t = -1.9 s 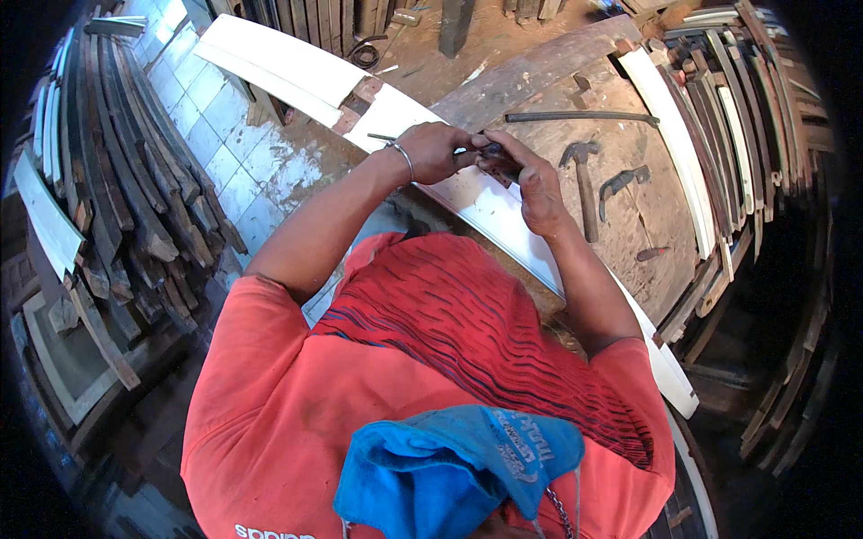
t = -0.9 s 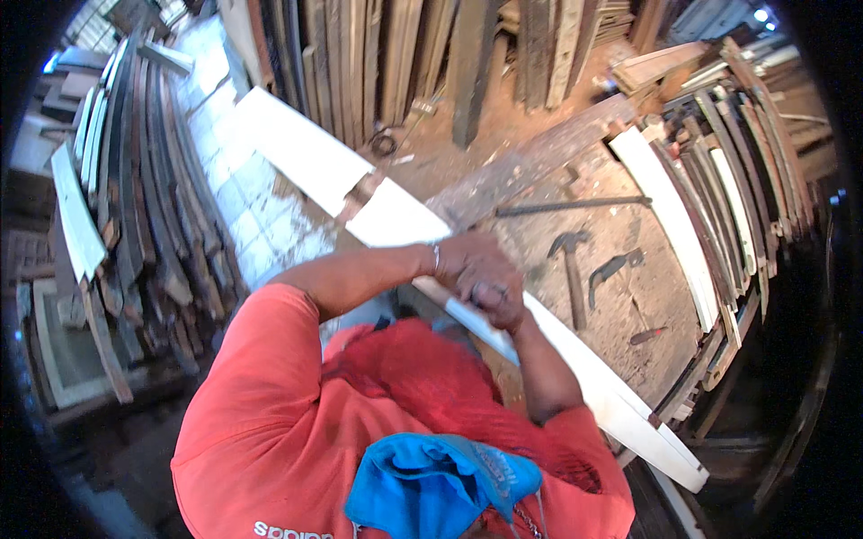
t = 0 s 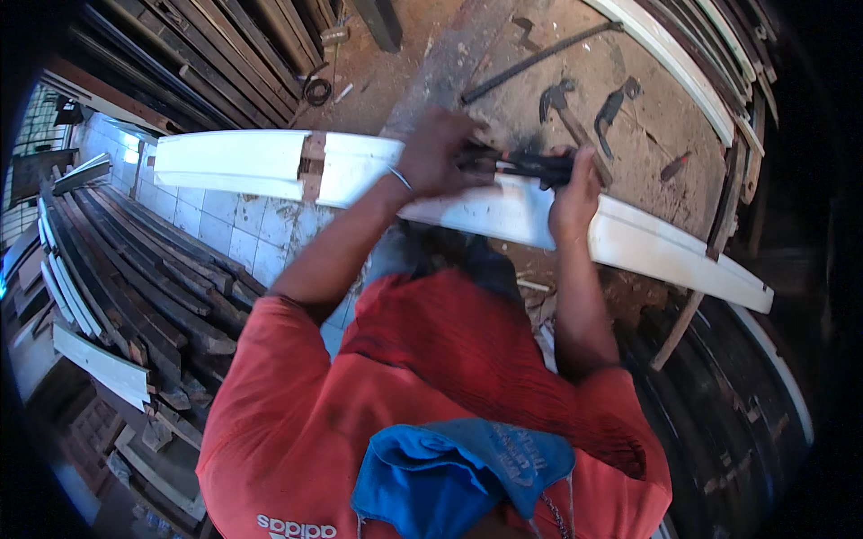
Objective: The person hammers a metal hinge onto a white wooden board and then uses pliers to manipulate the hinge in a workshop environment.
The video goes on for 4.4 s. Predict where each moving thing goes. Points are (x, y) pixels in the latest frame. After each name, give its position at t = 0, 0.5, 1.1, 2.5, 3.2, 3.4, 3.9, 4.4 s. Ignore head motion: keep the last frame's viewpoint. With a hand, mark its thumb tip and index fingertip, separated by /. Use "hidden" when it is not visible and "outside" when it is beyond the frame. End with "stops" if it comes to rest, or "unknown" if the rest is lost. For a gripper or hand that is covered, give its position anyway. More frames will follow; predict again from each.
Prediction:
black-handled pincer pliers: (519, 164) (549, 204) (630, 160) (648, 147) stops
wooden-handled claw hammer: (570, 121) (570, 121) (570, 121) (590, 176) (467, 16) (467, 135) (564, 121) (548, 176)
thin metal nail punch: hidden (334, 93) (405, 117) (440, 133) (451, 133) (447, 149) (439, 132) hidden
left hand: (488, 170)/(477, 135) (324, 94)/(329, 89) (423, 111)/(425, 117) (447, 141)/(449, 137) (457, 149)/(460, 141) (458, 152)/(461, 146) (460, 139)/(459, 125) (418, 157)/(406, 156)
right hand: (589, 155)/(559, 157) (600, 230)/(583, 219) (651, 186)/(649, 178) (586, 204)/(579, 219) (486, 92)/(509, 94) (498, 152)/(530, 137) (541, 161)/(557, 172) (540, 197)/(557, 179)

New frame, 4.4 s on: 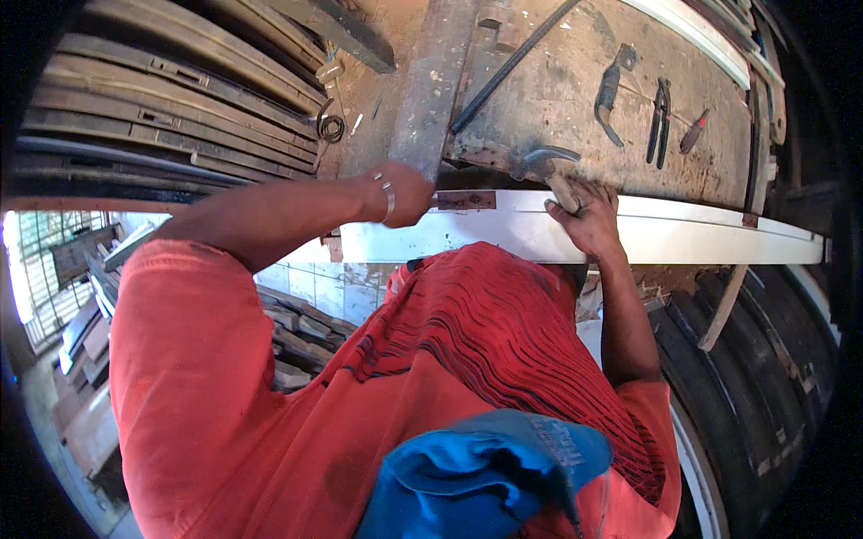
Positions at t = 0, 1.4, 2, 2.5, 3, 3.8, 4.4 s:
wooden-handled claw hammer: (557, 182) (573, 171) (592, 195) (620, 206) (557, 191) (495, 66) (514, 118)
thin metal nail punch: hidden (438, 173) (449, 178) (445, 175) (451, 172) (459, 163) (457, 165)
left hand: (419, 204)/(410, 203) (430, 164)/(440, 160) (456, 179)/(460, 167) (451, 179)/(454, 170) (458, 176)/(461, 170) (466, 171)/(468, 159) (464, 162)/(465, 157)
right hand: (551, 208)/(568, 182) (561, 200)/(581, 174) (557, 230)/(579, 202) (554, 262)/(573, 199) (524, 250)/(548, 192) (487, 154)/(516, 110) (504, 157)/(526, 137)

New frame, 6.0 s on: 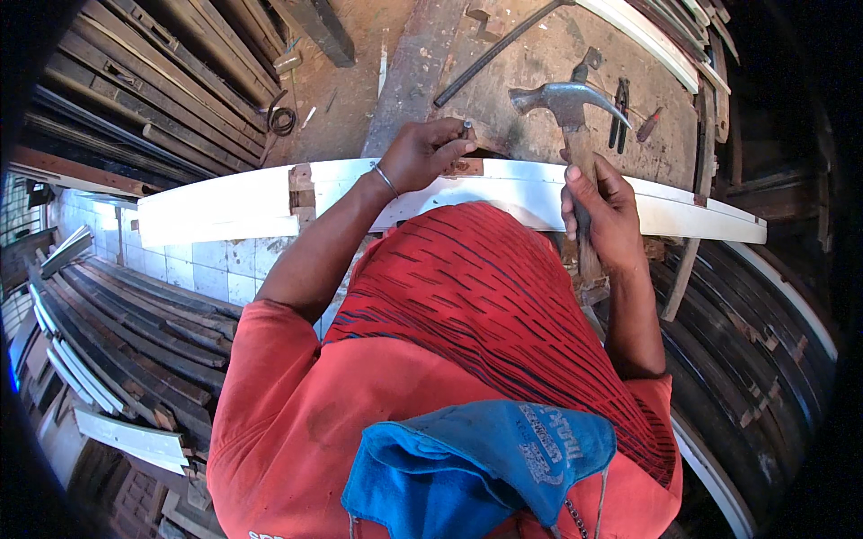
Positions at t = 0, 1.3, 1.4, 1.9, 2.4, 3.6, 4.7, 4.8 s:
wooden-handled claw hammer: (577, 143) (585, 184) (543, 181) (597, 159) (590, 170) (549, 158) (522, 72) (483, 136)
thin metal nail punch: (465, 133) (476, 156) (467, 154) (447, 148) (426, 142) (434, 142) (444, 140) (443, 141)
left hand: (466, 147)/(463, 147) (469, 169)/(475, 164) (464, 169)/(469, 165) (445, 142)/(448, 140) (432, 148)/(437, 140) (441, 149)/(438, 145) (453, 150)/(444, 144) (450, 151)/(441, 145)
right hand: (570, 169)/(561, 165) (551, 219)/(559, 205) (548, 212)/(557, 196) (579, 181)/(572, 184) (574, 188)/(566, 195) (549, 185)/(546, 188) (504, 149)/(513, 116) (507, 154)/(517, 126)

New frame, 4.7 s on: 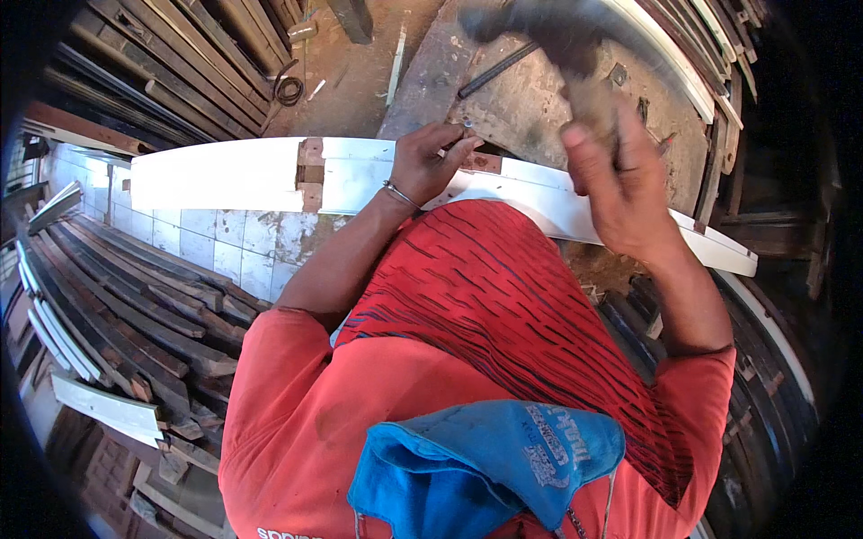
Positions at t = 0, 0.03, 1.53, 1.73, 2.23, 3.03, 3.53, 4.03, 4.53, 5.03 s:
black-handled pincer pliers: (643, 110) (643, 110) (643, 110) (643, 110) (643, 110) (644, 123) (622, 98) (465, 172) (427, 208) (408, 213)
wooden-handled claw hammer: (587, 88) (531, 142) (556, 149) (569, 105) (541, 98) stops
thin metal nail punch: (467, 133) (466, 134) (431, 163) (434, 171) (442, 158) (435, 159) (421, 71) (383, 102) (322, 161) (322, 175)
left hand: (475, 145)/(466, 138) (472, 145)/(463, 138) (420, 165)/(391, 168) (424, 173)/(395, 179) (430, 162)/(405, 161) (416, 165)/(401, 179) (433, 102)/(428, 103) (394, 126)/(391, 132) (342, 175)/(346, 178) (341, 186)/(346, 190)
right hand: (541, 156)/(549, 122) (541, 161)/(549, 133) (536, 170)/(549, 151) (553, 131)/(568, 117) (545, 126)/(554, 106) (638, 136)/(639, 140) (684, 82)/(668, 76) (518, 171)/(482, 144) (498, 219)/(460, 180) (480, 181)/(448, 181)

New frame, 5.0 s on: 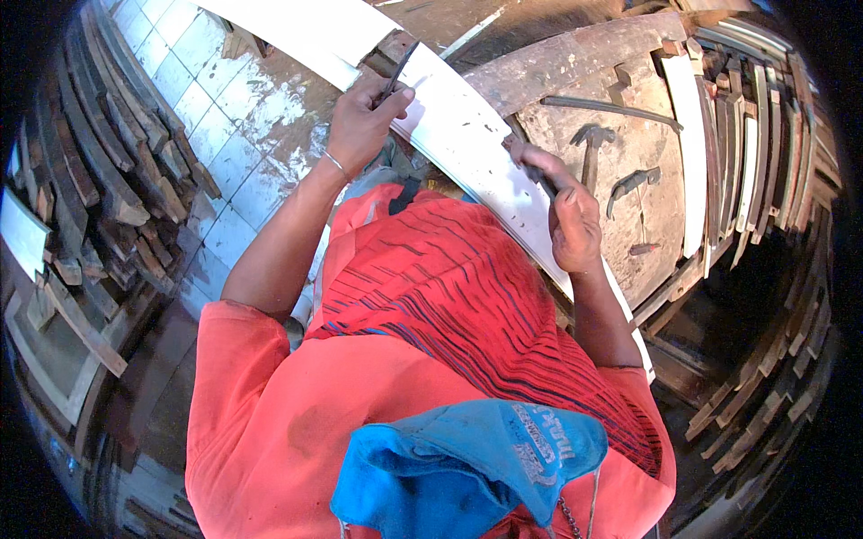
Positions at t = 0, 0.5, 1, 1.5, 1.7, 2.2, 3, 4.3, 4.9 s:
black-handled pincer pliers: (537, 172) (574, 170) (583, 172) (594, 167) (586, 148) (577, 125) (584, 141) (572, 112) (514, 70)
thin metal nail punch: (398, 71) (443, 63) hidden hidden hidden hidden hidden hidden hidden
left hand: (409, 95)/(405, 101) (446, 76)/(448, 72) (549, 106)/(553, 106) (568, 138)/(575, 132) (549, 147)/(551, 142) (527, 137)/(532, 126) (534, 148)/(541, 137) (527, 140)/(522, 124) (527, 123)/(521, 110)
right hand: (574, 188)/(529, 164) (644, 172)/(598, 192) (648, 210)/(627, 171) (670, 186)/(649, 152) (659, 147)/(632, 115) (641, 98)/(599, 72) (635, 115)/(612, 114) (601, 53)/(577, 77) (498, 57)/(502, 56)

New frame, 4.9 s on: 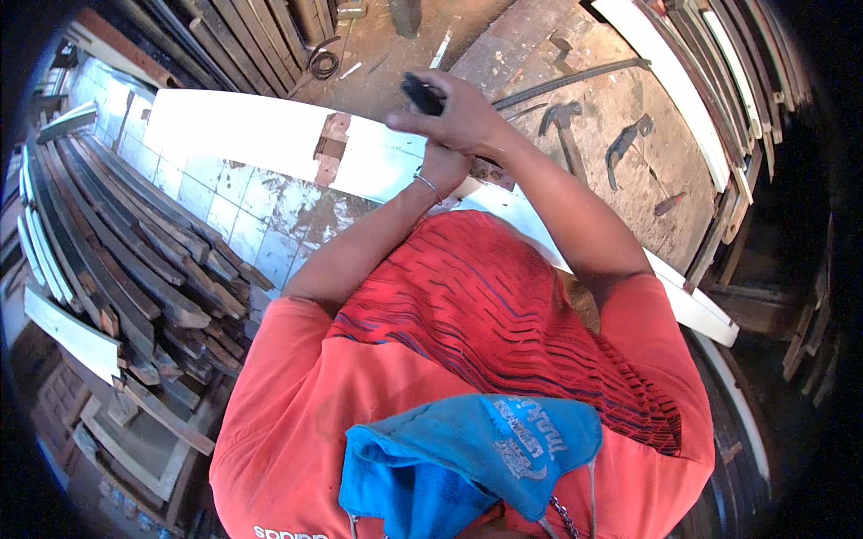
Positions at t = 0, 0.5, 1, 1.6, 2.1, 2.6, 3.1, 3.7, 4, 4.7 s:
black-handled pincer pliers: (429, 102) (531, 124) (535, 129) (526, 127) (515, 114) (531, 126) (466, 109) (473, 138) (541, 124) (529, 128)
left hand: (482, 138)/(474, 127) (502, 141)/(505, 120) (497, 148)/(511, 127) (490, 152)/(497, 133) (489, 146)/(490, 123) (495, 153)/(504, 135) (465, 152)/(456, 131) (389, 165)/(388, 151) (487, 154)/(491, 137) (481, 162)/(485, 149)
right hand: (400, 103)/(418, 94) (598, 75)/(588, 117) (601, 90)/(557, 85) (577, 75)/(531, 67) (549, 57)/(511, 61) (577, 76)/(544, 85) (435, 49)/(440, 80) (459, 69)/(458, 101) (594, 78)/(579, 87) (575, 84)/(539, 75)

